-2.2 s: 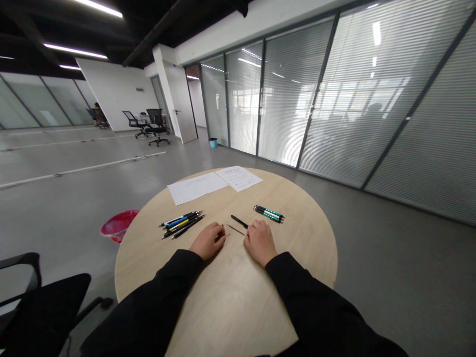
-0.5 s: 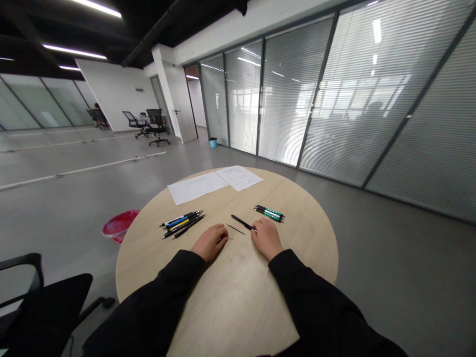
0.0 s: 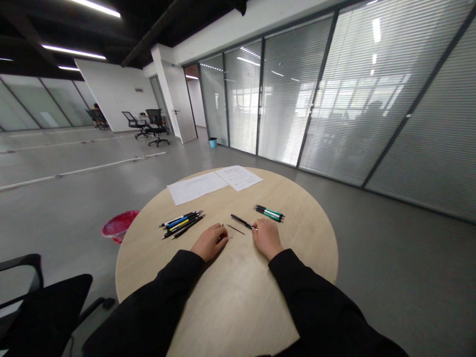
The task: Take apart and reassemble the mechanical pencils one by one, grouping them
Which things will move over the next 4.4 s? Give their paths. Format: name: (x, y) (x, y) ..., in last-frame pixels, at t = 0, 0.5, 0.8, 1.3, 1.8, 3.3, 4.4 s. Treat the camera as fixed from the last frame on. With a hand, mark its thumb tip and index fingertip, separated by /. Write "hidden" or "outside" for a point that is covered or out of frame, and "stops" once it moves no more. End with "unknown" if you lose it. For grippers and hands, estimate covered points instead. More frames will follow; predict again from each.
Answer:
black mechanical pencil barrel: (243, 222) (248, 215) (251, 213) (255, 207) (251, 212) (243, 220) (239, 223)
thin dark pencil refill tube: (236, 229) (236, 229) (240, 231) (243, 217) (222, 209) (227, 212) hidden
left hand: (227, 239)/(227, 241) (232, 230)/(234, 232) (238, 230)/(237, 235) (239, 220)/(241, 223) (219, 211)/(221, 213) (222, 218)/(227, 207) (227, 218)/(225, 221)
right hand: (254, 229)/(255, 230) (259, 224)/(258, 225) (261, 223)/(260, 222) (266, 218)/(264, 217) (263, 218)/(261, 218) (255, 228)/(249, 227) (253, 228)/(249, 229)

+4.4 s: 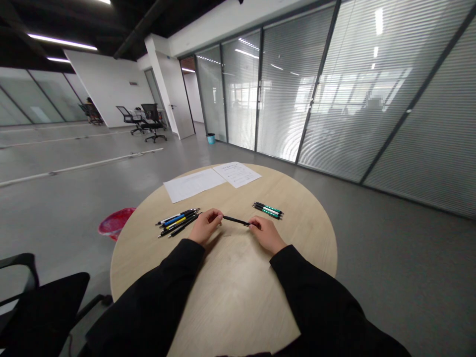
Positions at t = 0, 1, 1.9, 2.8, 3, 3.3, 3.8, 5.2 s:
tiny metal spring: (227, 234) (228, 234) hidden (222, 219) (223, 221) (223, 221) hidden hidden
left hand: (225, 216)/(223, 219) (227, 233)/(225, 239) (218, 221)/(219, 221) (219, 222)/(220, 222) (221, 223)/(222, 224) (221, 222)/(222, 223) (221, 219)/(220, 220) (225, 221)/(222, 224)

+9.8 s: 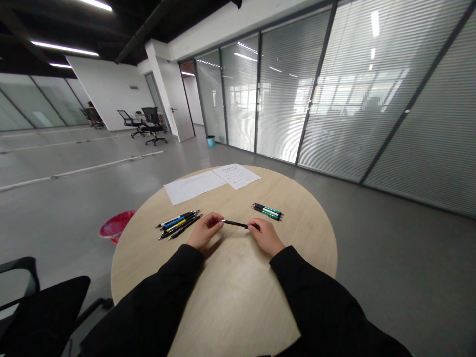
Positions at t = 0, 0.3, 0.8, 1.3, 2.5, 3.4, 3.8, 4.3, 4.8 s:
small silver pencil tip cone: (222, 221) (222, 221) (223, 223) (222, 223) (222, 223) (223, 224) (222, 224) (220, 215) (221, 207)
right hand: (250, 226)/(247, 228) (250, 226)/(246, 228) (249, 226)/(246, 229) (249, 227)/(246, 229) (249, 227)/(246, 229) (249, 226)/(246, 228) (250, 225)/(246, 227) (242, 229)/(239, 230) (239, 228)/(235, 227)

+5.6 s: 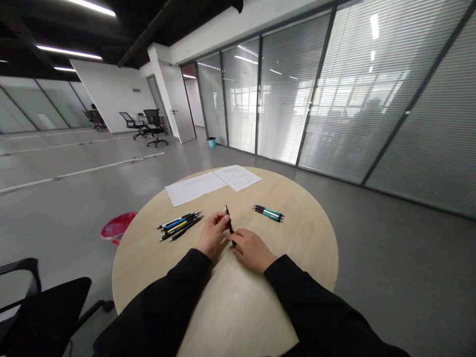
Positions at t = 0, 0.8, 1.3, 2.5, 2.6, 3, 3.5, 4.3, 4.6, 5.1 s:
black mechanical pencil barrel: (231, 227) (229, 228) (230, 229) (230, 229) (230, 229) (230, 229) (230, 228) (230, 223) (232, 224) (252, 219)
small silver pencil tip cone: (226, 207) (225, 208) (227, 209) (227, 209) (227, 209) (227, 209) (226, 208) (215, 210) (214, 216) (237, 214)
right hand: (236, 248)/(228, 243) (234, 249)/(226, 245) (233, 249)/(229, 249) (234, 250)/(229, 250) (233, 250)/(229, 250) (234, 250)/(229, 250) (234, 250)/(228, 250) (241, 234)/(239, 233) (246, 233)/(243, 230) (263, 224)/(263, 226)

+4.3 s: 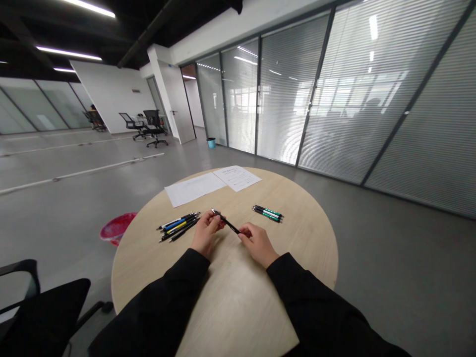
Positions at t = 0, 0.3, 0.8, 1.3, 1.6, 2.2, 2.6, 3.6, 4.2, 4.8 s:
black mechanical pencil barrel: (229, 224) (232, 225) (251, 219) (265, 218) stops
small silver pencil tip cone: (214, 211) (213, 217) (236, 214) (253, 212) stops
left hand: (222, 215)/(220, 215) (222, 216)/(221, 217) (224, 221)/(220, 218) (227, 225)/(224, 223) (228, 225)/(225, 223) (228, 226)/(226, 225) (229, 226)/(226, 227) (230, 227)/(227, 228) (214, 226)/(215, 226) (196, 223)/(197, 220)
right hand: (240, 235)/(239, 233) (245, 234)/(243, 230) (263, 225)/(262, 227) (278, 224)/(277, 225) (279, 225)/(279, 224) (281, 225)/(282, 226) (282, 224)/(282, 227) (282, 224)/(283, 226) (281, 221)/(281, 225) (279, 221)/(279, 224)

